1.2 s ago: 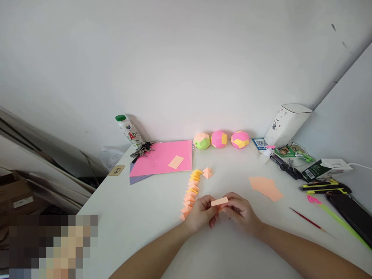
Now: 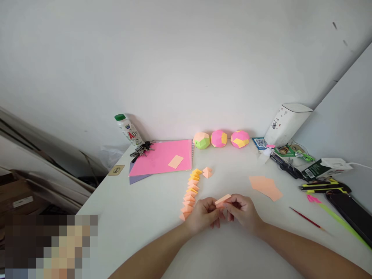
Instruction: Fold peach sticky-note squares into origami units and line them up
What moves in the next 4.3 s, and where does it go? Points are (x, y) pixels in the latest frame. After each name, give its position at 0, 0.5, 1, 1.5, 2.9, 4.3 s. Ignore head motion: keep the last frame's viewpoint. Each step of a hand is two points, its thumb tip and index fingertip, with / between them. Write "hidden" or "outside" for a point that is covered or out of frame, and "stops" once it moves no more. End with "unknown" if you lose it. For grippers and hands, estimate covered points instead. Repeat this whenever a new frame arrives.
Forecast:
left hand: (224, 207)/(221, 211) (223, 204)/(220, 209) (223, 203)/(223, 208) (225, 204)/(221, 211) (220, 217)/(220, 216) (221, 213)/(219, 213)
right hand: (225, 202)/(226, 208) (225, 200)/(225, 196) (225, 201)/(225, 211) (224, 202)/(225, 211) (224, 214)/(226, 215) (228, 211)/(228, 213)

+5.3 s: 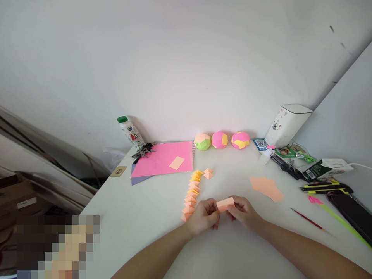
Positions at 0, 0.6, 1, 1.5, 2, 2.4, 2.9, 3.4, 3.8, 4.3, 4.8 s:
peach sticky-note square: (226, 204) (220, 202) (220, 201) (222, 205) (224, 212) (222, 210) (223, 210) (224, 210) stops
left hand: (222, 215)/(217, 214) (217, 198)/(209, 202) (217, 196)/(216, 198) (224, 207)/(218, 211) (224, 212)/(225, 204) (223, 212)/(226, 201) (224, 209)/(229, 206) (223, 208)/(229, 213) (223, 209)/(227, 217) (224, 210)/(224, 221) (224, 209)/(219, 222)
right hand: (226, 205)/(228, 214) (226, 206)/(233, 215) (229, 207)/(226, 204) (226, 205)/(229, 211) (223, 209)/(234, 215) (223, 208)/(230, 216) (224, 205)/(229, 210) (224, 205)/(228, 207) (225, 205)/(227, 209) stops

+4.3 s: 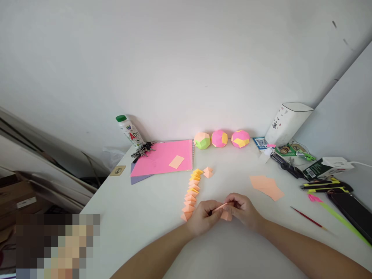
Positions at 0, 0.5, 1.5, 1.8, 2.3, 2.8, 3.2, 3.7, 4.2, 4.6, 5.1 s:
left hand: (224, 209)/(224, 220) (224, 208)/(219, 221) (223, 209)/(216, 220) (224, 209)/(218, 222) (222, 202)/(226, 213) (223, 203)/(227, 215) (223, 203)/(226, 210) (224, 203)/(222, 201) (222, 203)/(221, 199) stops
right hand: (224, 206)/(226, 207) (224, 206)/(227, 209) (224, 207)/(227, 211) (224, 205)/(227, 210) (225, 203)/(225, 207) (225, 203)/(224, 206) (226, 202)/(226, 207) (225, 202)/(223, 202) (225, 202)/(219, 201) (224, 202)/(218, 204) (225, 203)/(216, 198)

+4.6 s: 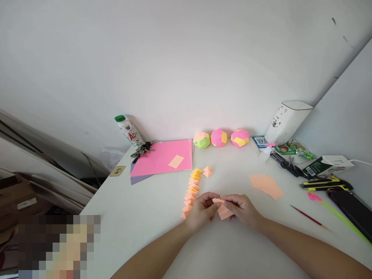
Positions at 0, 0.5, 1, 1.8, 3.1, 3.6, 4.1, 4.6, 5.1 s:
left hand: (221, 202)/(219, 199) (220, 201)/(219, 197) (220, 201)/(219, 198) (220, 201)/(218, 201) (220, 200)/(216, 203) stops
right hand: (224, 201)/(218, 203) (225, 202)/(216, 198) (223, 205)/(220, 213) (223, 205)/(220, 213) (223, 205)/(217, 209) (223, 205)/(217, 210) (223, 205)/(220, 212) (224, 205)/(221, 212) (223, 205)/(224, 212)

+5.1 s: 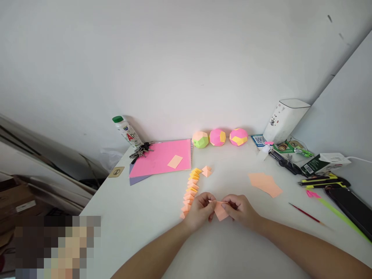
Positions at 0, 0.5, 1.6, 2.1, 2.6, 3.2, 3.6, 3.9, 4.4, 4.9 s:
left hand: (218, 200)/(214, 204) (217, 200)/(214, 204) (218, 200)/(214, 204) (218, 199)/(214, 203) (216, 198)/(213, 201) (217, 203)/(214, 205) (214, 198)/(213, 200) (220, 203)/(215, 208) (223, 207)/(216, 212) (218, 201)/(212, 206)
right hand: (222, 204)/(223, 211) (223, 204)/(232, 216) (223, 201)/(225, 206) (225, 201)/(228, 205) (225, 198)/(225, 204) (229, 200)/(231, 205) (230, 196)/(233, 201) (225, 204)/(226, 203) (228, 209)/(231, 210) (228, 197)/(230, 201)

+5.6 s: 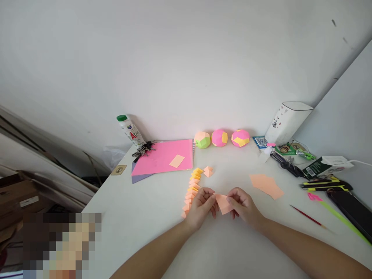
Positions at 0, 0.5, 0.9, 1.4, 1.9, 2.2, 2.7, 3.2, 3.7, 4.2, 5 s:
left hand: (216, 194)/(213, 195) (216, 196)/(213, 196) (217, 198)/(208, 198) (221, 205)/(221, 196) (222, 206)/(223, 195) (221, 204)/(225, 201) (221, 203)/(226, 204) (222, 205)/(225, 209) (222, 206)/(223, 212) (222, 206)/(221, 215) (220, 208)/(214, 217)
right hand: (228, 197)/(230, 201) (224, 200)/(224, 201) (223, 204)/(227, 205) (224, 203)/(228, 211) (224, 203)/(228, 210) (225, 203)/(227, 209) (226, 200)/(225, 200) (226, 199)/(227, 202) (226, 200)/(228, 203) (226, 202)/(226, 203) (225, 203)/(227, 206)

